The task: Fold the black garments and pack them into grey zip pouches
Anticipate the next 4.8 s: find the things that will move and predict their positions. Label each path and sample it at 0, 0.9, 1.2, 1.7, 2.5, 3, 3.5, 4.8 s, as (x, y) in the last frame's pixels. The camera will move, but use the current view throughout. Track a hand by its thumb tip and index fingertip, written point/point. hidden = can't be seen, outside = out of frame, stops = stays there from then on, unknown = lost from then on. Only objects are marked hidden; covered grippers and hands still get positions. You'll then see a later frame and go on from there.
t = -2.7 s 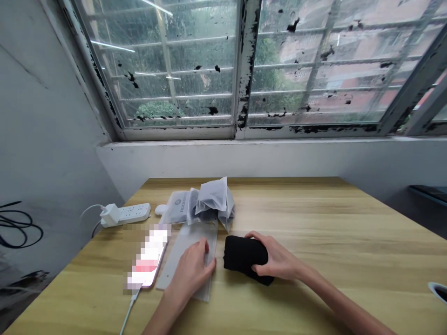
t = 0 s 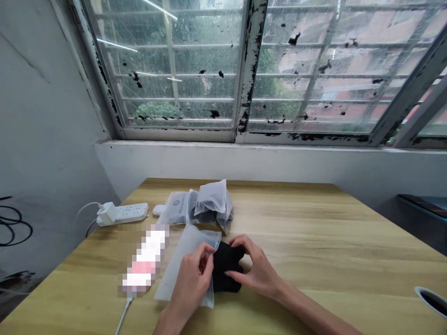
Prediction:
black folded garment: (226, 266) (219, 287) (217, 257) (219, 249) (222, 240) (222, 243) (222, 245) (221, 247)
frosted grey zip pouch: (187, 259) (207, 258) (223, 277) (228, 268) (222, 257) (221, 260) (222, 267) (219, 264)
left hand: (214, 254)/(217, 258) (212, 242)/(211, 246) (194, 234)/(200, 234) (192, 268)/(196, 274) (186, 242)/(184, 254) (188, 243)/(186, 254) (196, 251)/(198, 240) (199, 251)/(202, 257)
right hand: (228, 271)/(230, 251) (240, 259)/(238, 263) (246, 242)/(246, 252) (248, 238)/(252, 247) (257, 236)/(257, 246) (258, 236)/(259, 246) (247, 249)/(245, 240) (242, 253)/(235, 253)

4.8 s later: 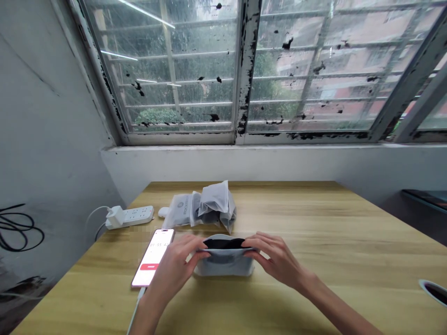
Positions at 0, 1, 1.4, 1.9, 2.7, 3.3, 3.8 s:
left hand: (204, 249)/(207, 255) (203, 252)/(202, 260) (202, 252)/(202, 254) (203, 255)/(206, 245) (211, 252)/(205, 255) (216, 247)/(212, 247) (217, 244)/(221, 236)
right hand: (245, 249)/(239, 250) (244, 249)/(241, 255) (242, 251)/(241, 257) (241, 249)/(240, 254) (246, 239)/(244, 232) (239, 240)/(238, 240) (239, 240)/(239, 242)

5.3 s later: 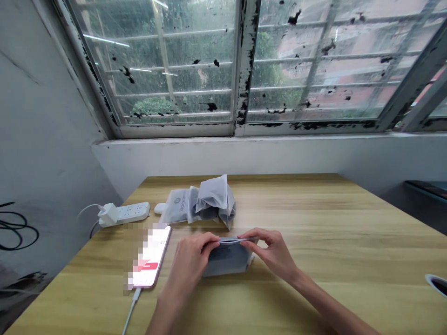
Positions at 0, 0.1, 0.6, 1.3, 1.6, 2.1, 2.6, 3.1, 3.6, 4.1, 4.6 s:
left hand: (215, 242)/(222, 245) (215, 241)/(221, 246) (214, 241)/(219, 247) (212, 239)/(218, 247) (211, 241)/(213, 246) (206, 242)/(211, 245) (202, 239)/(209, 243) (199, 244)/(208, 243) (197, 242)/(208, 243) (192, 242)/(201, 249) (209, 240)/(215, 241)
right hand: (239, 239)/(238, 241) (239, 239)/(238, 240) (239, 239)/(238, 240) (231, 234)/(230, 243) (233, 235)/(232, 243) (232, 239)/(234, 244) (233, 239)/(235, 246) (233, 241)/(234, 246) (234, 240)/(234, 244) (238, 235)/(239, 247) (235, 239)/(234, 245)

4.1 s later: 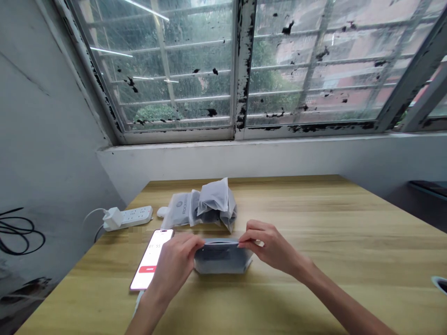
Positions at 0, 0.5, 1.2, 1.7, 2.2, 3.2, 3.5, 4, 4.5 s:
frosted grey zip pouch: (222, 257) (225, 259) (226, 256) (229, 256) (243, 253) (261, 267) (260, 266) (258, 239) (249, 222)
left hand: (194, 243)/(203, 251) (210, 242)/(216, 243) (211, 242)/(218, 254) (213, 249)/(217, 245) (189, 245)/(192, 247) (206, 261)/(193, 274) (168, 235)/(160, 270) (182, 237)/(172, 261) (184, 243)/(170, 267)
right hand: (238, 237)/(240, 248) (235, 240)/(235, 247) (237, 238)/(233, 251) (249, 236)/(243, 248) (279, 251)/(262, 262) (259, 251)/(255, 248) (252, 261)/(252, 246) (248, 242)/(247, 232) (244, 219)/(241, 217)

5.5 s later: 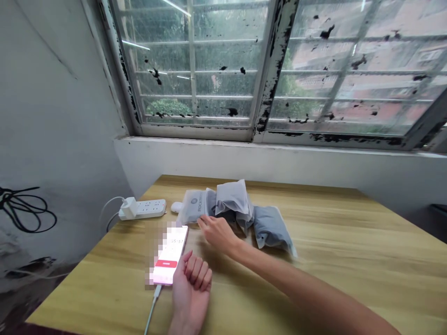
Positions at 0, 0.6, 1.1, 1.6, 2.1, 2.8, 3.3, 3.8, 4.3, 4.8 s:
filled grey zip pouch with logo and barcode: (193, 207) (198, 203) (232, 231) (246, 257) (246, 253) (250, 264) (253, 269) (255, 275) (252, 275) (254, 278)
left hand: (191, 251)/(182, 280) (191, 245)/(181, 273) (194, 235)/(191, 238) (215, 244)/(206, 231) (218, 236)/(209, 225) (221, 247)/(218, 249) (230, 254)/(232, 259) (227, 259)/(233, 262) (223, 256)/(230, 265) (232, 258)/(241, 263)
right hand: (204, 227)/(199, 228) (198, 199)/(196, 201) (256, 232)/(255, 242) (274, 266)/(268, 273) (273, 261)/(266, 269) (291, 258)/(285, 259) (288, 261)/(283, 263) (287, 266)/(284, 271) (278, 261)/(272, 267) (280, 263)/(274, 266)

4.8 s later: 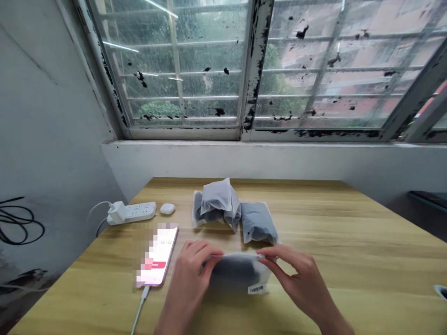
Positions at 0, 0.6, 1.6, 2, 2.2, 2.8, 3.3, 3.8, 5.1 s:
filled grey zip pouch with logo and barcode: (236, 272) (235, 267) (234, 266) (234, 265) (235, 265) (235, 264) (237, 269) (231, 265) (234, 263)
left hand: (216, 254)/(225, 259) (216, 248)/(225, 257) (209, 248)/(216, 254) (210, 248)/(217, 253) (214, 251)/(220, 257) (220, 250)/(227, 250) (223, 252)/(229, 259) (203, 248)/(207, 252) (200, 246)/(204, 251)
right hand: (259, 255)/(255, 258) (247, 252)/(241, 257) (251, 248)/(247, 249) (252, 250)/(250, 256) (253, 248)/(250, 256) (256, 250)/(255, 259) (256, 254)/(256, 264) (261, 252)/(261, 261) (253, 255)/(247, 260)

